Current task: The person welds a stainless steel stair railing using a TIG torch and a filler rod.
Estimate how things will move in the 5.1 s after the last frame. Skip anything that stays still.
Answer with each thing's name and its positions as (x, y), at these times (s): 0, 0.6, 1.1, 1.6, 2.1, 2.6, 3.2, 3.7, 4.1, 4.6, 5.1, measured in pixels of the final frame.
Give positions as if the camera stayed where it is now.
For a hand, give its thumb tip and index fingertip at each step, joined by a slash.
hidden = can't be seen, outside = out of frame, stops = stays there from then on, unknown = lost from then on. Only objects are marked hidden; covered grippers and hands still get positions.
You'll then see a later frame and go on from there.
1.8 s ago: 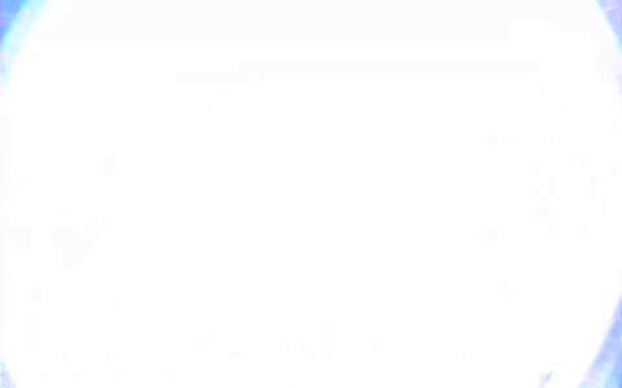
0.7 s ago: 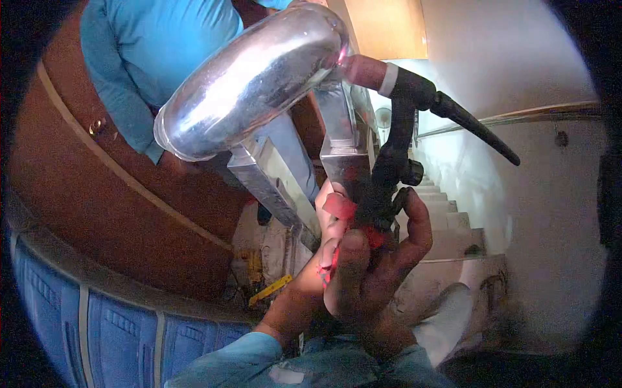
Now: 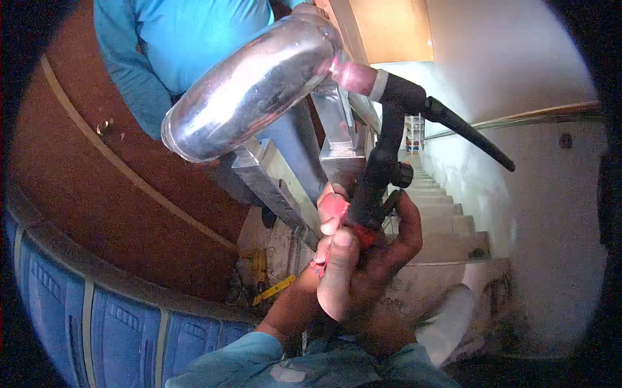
TIG welding torch with pink nozzle: (383, 163) (417, 115) (456, 96) (446, 72) (483, 42) outside (491, 27) (360, 95) (353, 114) (336, 140) (339, 135)
thin metal filler rod: (325, 175) (319, 172) hidden hidden hidden hidden (376, 363) (404, 355) (452, 336) (372, 277) (325, 262)
left hand: (338, 196)/(348, 201) (318, 183)/(338, 188) (318, 191)/(345, 185) (318, 196)/(342, 191) (330, 195)/(351, 198) (355, 318)/(350, 315) (352, 383)/(337, 387) (464, 336)/(456, 329) (487, 352)/(483, 335) (413, 284)/(367, 296) (285, 244)/(323, 263)
right hand: (348, 229)/(398, 196) (413, 190)/(450, 141) (493, 155)/(478, 99) (501, 109)/(464, 70) (497, 57)/(492, 53) outside (526, 27)/(509, 35) (398, 54)/(370, 71) (373, 63)/(351, 86) (350, 87)/(336, 113) (359, 88)/(342, 112)

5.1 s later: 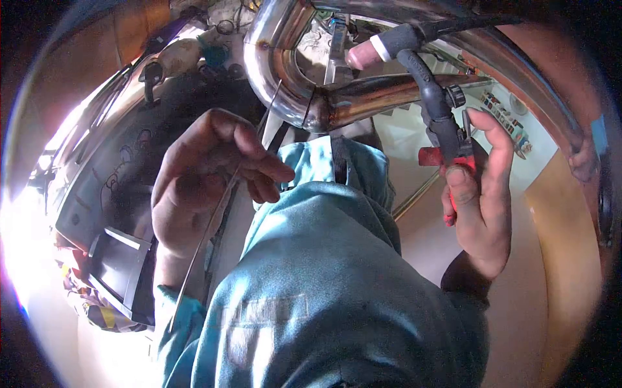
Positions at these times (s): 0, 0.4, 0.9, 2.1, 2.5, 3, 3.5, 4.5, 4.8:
TIG welding torch with pink nozzle: (436, 101) (442, 99) (421, 95) (411, 99) (408, 100) (406, 94) stops
thin metal filler rod: (222, 202) (300, 231) (304, 216) (315, 209) (311, 216) (314, 217) stops
left hand: (224, 184)/(248, 143) (326, 207)/(331, 182) (324, 175)/(331, 159) (327, 151)/(330, 123) (322, 150)/(326, 126) (320, 151)/(325, 123) (324, 152)/(323, 122) (329, 156)/(328, 124) (327, 154)/(330, 124)
right hand: (455, 164)/(469, 116) (463, 161)/(472, 113) (449, 152)/(458, 106) (430, 156)/(442, 113) (428, 157)/(439, 114) (434, 150)/(441, 102) (435, 148)/(442, 99) (437, 145)/(444, 98) (434, 148)/(440, 102)

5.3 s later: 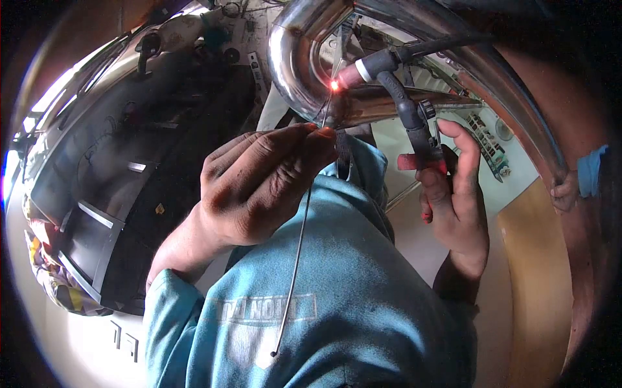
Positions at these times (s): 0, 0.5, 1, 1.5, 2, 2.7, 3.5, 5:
left hand: (326, 159)/(335, 135) (319, 159)/(332, 131) (322, 161)/(332, 129) (319, 159)/(331, 133) (315, 157)/(331, 132) (321, 160)/(331, 133) (318, 161)/(329, 135) (311, 159)/(321, 142)
right hand: (428, 169)/(443, 123) (430, 165)/(443, 119) (433, 165)/(440, 119) (434, 166)/(440, 119) (433, 162)/(440, 118) (431, 166)/(438, 121) (429, 167)/(437, 121) (426, 171)/(424, 127)

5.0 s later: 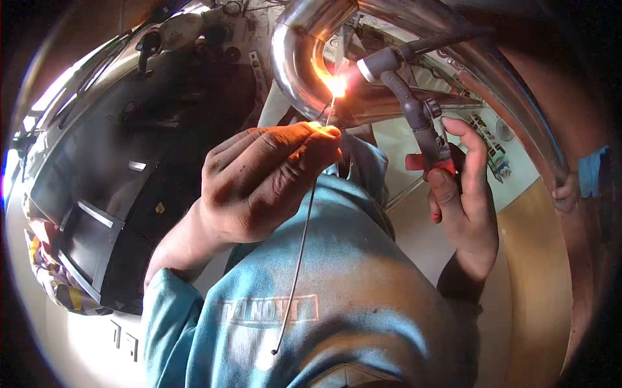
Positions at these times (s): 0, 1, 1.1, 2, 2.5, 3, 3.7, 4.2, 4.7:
left hand: (320, 157)/(332, 140) (325, 154)/(341, 129) (325, 154)/(339, 130) (321, 152)/(331, 134) (321, 147)/(336, 124) (326, 151)/(341, 126) (320, 149)/(333, 128) (313, 146)/(333, 128) (320, 145)/(334, 125)
right hand: (434, 171)/(432, 126) (440, 167)/(446, 122) (440, 167)/(446, 122) (445, 163)/(451, 115) stops

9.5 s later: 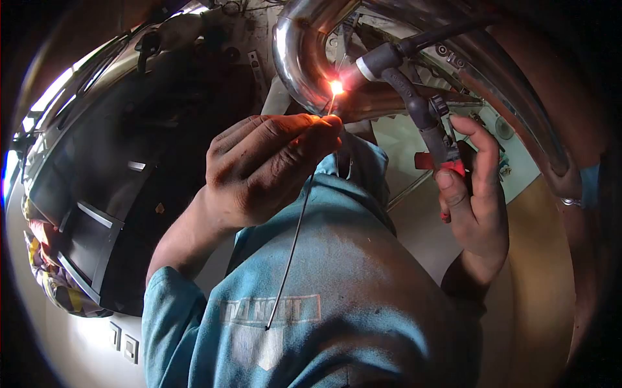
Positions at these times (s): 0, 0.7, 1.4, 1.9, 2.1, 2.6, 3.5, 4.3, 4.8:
left hand: (323, 145)/(341, 122) (313, 132)/(317, 117) (315, 135)/(338, 111) (311, 144)/(337, 116) (310, 145)/(337, 116) (311, 145)/(340, 112) (318, 142)/(343, 118) (319, 153)/(334, 130) (320, 152)/(337, 133)

